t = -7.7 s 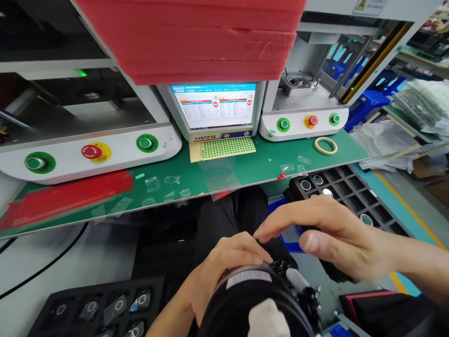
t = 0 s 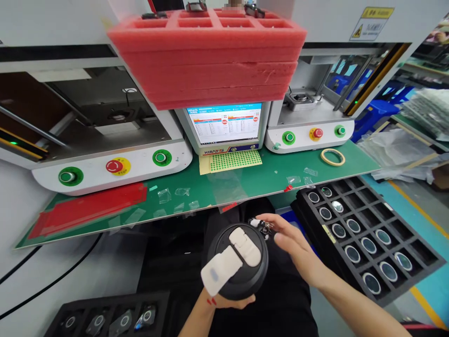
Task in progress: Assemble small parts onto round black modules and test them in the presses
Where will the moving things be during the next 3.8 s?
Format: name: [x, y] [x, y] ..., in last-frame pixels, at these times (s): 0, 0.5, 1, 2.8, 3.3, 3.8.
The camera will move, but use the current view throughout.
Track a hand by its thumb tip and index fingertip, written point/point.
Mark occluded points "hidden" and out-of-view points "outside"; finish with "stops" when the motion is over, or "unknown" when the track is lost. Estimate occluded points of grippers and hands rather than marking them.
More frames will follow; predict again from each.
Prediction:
black bottle with white lid latch and strap: hidden [233, 265] [288, 248] hidden hidden hidden
right hand: [270, 237]/[256, 221] [295, 254]/[311, 262] [396, 230]/[404, 253] unknown

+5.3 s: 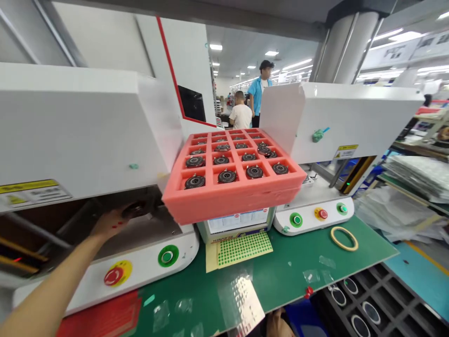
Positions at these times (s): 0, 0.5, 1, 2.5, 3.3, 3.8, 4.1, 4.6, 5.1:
round black module with silver rim: [133, 210] hidden hidden outside outside outside outside outside outside

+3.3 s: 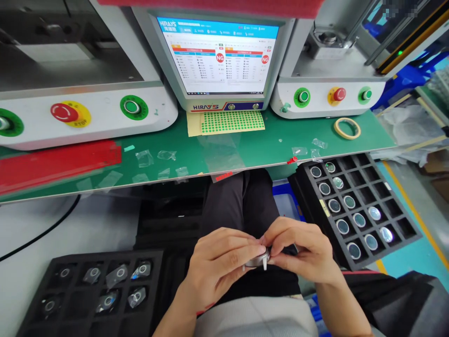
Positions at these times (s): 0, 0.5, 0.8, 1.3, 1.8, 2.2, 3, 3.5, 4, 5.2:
round black module with silver rim: [258, 257] [259, 258] [260, 257] [257, 244] [226, 199] [230, 195] [245, 203] [246, 147] hidden hidden
round black module with silver rim: [328, 36] [328, 36] [328, 36] [328, 36] [328, 36] [328, 36] [328, 36] [328, 36] [328, 36] [317, 40]
left hand: [253, 266]/[267, 252] [252, 272]/[267, 254] [254, 269]/[267, 254] [250, 251]/[262, 236] [226, 205]/[228, 193] [229, 203]/[233, 190] [246, 199]/[243, 196] [249, 143]/[247, 149] unknown
right hand: [267, 262]/[270, 260] [270, 263]/[270, 258] [275, 260]/[273, 261] [273, 245]/[268, 250] [238, 266]/[240, 268] [219, 265]/[226, 264] [253, 207]/[253, 199] [250, 155]/[248, 147] [302, 129]/[293, 137] [316, 30]/[322, 31]

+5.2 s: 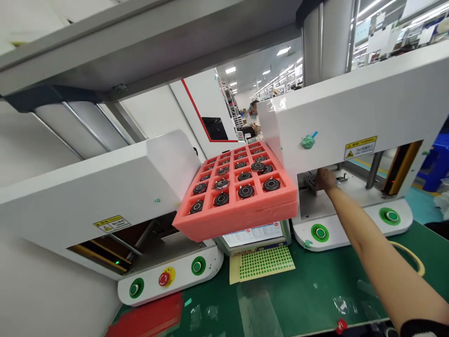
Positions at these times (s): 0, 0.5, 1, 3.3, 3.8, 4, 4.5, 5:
round black module with silver rim: [315, 179] [316, 180] [338, 317] hidden hidden hidden outside [255, 330]
right hand: [311, 177]/[316, 174] [314, 175]/[317, 174] outside/[347, 314] unknown

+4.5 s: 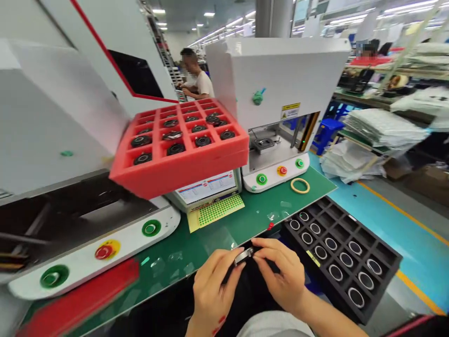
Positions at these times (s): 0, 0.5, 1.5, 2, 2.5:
round black module with silver rim: [243, 256] [218, 234] [228, 238] [178, 120] hidden
left hand: [238, 259]/[244, 252] [218, 240]/[219, 232] [227, 246]/[230, 237] [178, 116]/[173, 111] [200, 97]/[194, 91]
right hand: [260, 256]/[256, 259] [229, 281]/[225, 288] [238, 281]/[235, 271] [269, 248]/[268, 252] [279, 251]/[278, 256]

